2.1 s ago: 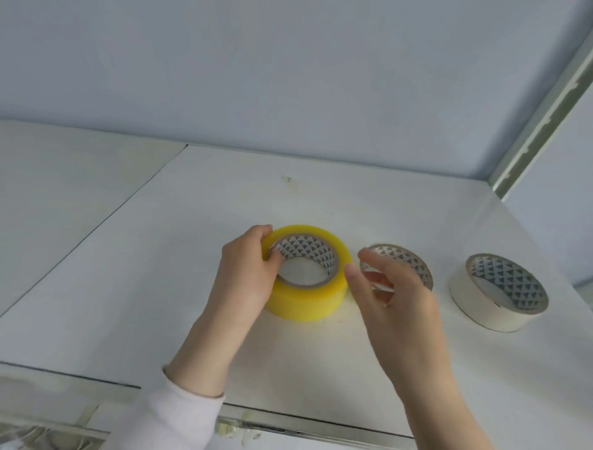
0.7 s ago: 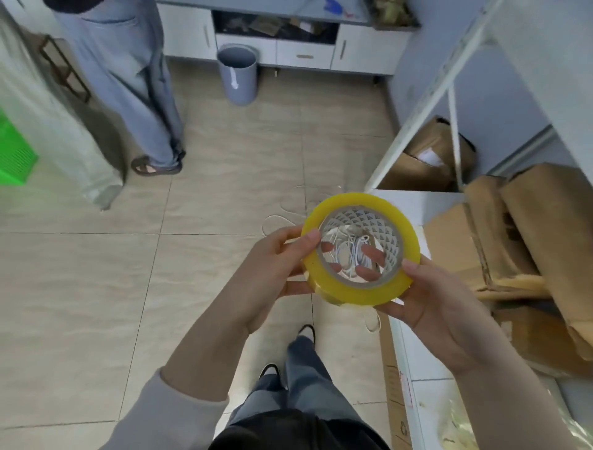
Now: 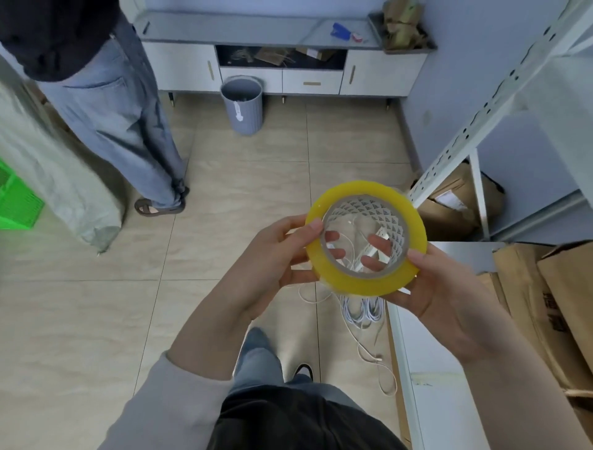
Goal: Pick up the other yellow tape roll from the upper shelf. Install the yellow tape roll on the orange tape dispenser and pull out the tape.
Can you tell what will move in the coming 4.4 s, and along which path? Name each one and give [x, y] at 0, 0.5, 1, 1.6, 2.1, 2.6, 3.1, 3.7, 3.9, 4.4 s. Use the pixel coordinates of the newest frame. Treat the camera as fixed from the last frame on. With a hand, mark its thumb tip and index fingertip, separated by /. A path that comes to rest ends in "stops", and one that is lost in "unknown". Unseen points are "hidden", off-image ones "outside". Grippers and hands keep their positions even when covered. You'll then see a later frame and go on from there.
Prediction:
yellow tape roll: [365, 238] [460, 98] outside outside outside outside outside outside outside outside
left hand: [320, 223]/[328, 222] [415, 72]/[429, 94] outside outside outside outside outside outside outside outside
right hand: [405, 254]/[379, 231] [504, 105]/[475, 109] unknown

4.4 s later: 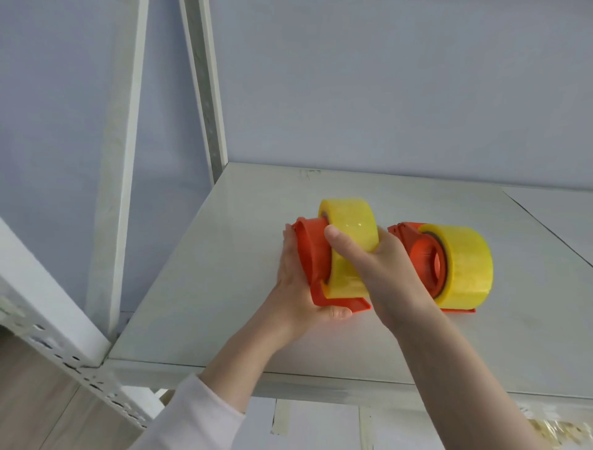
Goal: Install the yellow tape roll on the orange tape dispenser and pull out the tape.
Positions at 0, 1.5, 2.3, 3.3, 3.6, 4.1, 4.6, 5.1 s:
yellow tape roll: [349, 246] [342, 271] [335, 271] [339, 277] [340, 276] [335, 274] [331, 269] [328, 276]
orange tape dispenser: [317, 263] [314, 266] [323, 285] [316, 277] [326, 280] [332, 280] [332, 262] [320, 253]
left hand: [354, 310]/[290, 218] [351, 293]/[347, 283] [337, 271]/[343, 262] [353, 281]/[346, 253] [351, 239]/[347, 256] [340, 234]/[357, 258] [340, 241]/[358, 248] [335, 266]/[348, 250]
right hand: [324, 227]/[325, 238] [342, 280]/[372, 229] [357, 261]/[350, 251] [373, 176]/[366, 183] [398, 179]/[359, 180] [353, 181]/[351, 186] [353, 183]/[356, 183] [376, 183]/[368, 179]

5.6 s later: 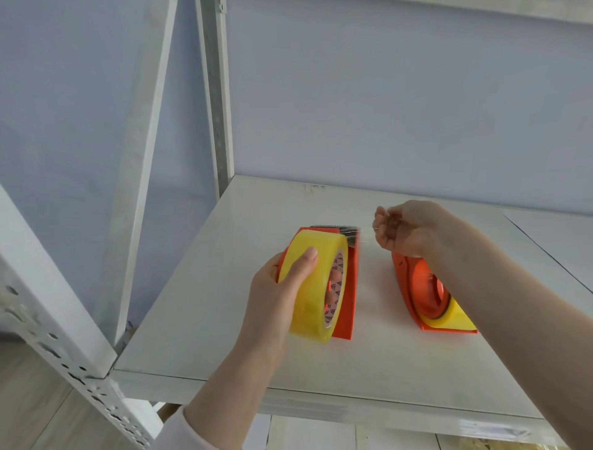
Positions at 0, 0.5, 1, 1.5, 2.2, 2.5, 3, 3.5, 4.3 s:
yellow tape roll: [316, 284] [331, 302] [332, 297] [339, 297] [331, 303] [320, 283] [323, 186] [342, 257] [366, 293]
orange tape dispenser: [330, 280] [325, 266] [325, 256] [327, 254] [328, 258] [327, 247] [327, 202] [341, 267] [356, 310]
left hand: [327, 247]/[327, 258] [345, 303]/[336, 276] [346, 306]/[342, 268] [356, 316]/[351, 264] [355, 337]/[341, 271] [342, 311]/[337, 239] [333, 146]/[341, 154] [359, 229]/[354, 229] [338, 249]/[318, 245]
right hand: [384, 217]/[376, 211] [382, 202]/[371, 198] [351, 171]/[348, 172] [348, 156]/[346, 157] [360, 140]/[358, 141] [373, 168]/[372, 165] [331, 239]/[330, 227] [320, 321]/[317, 279] [375, 306]/[369, 308]

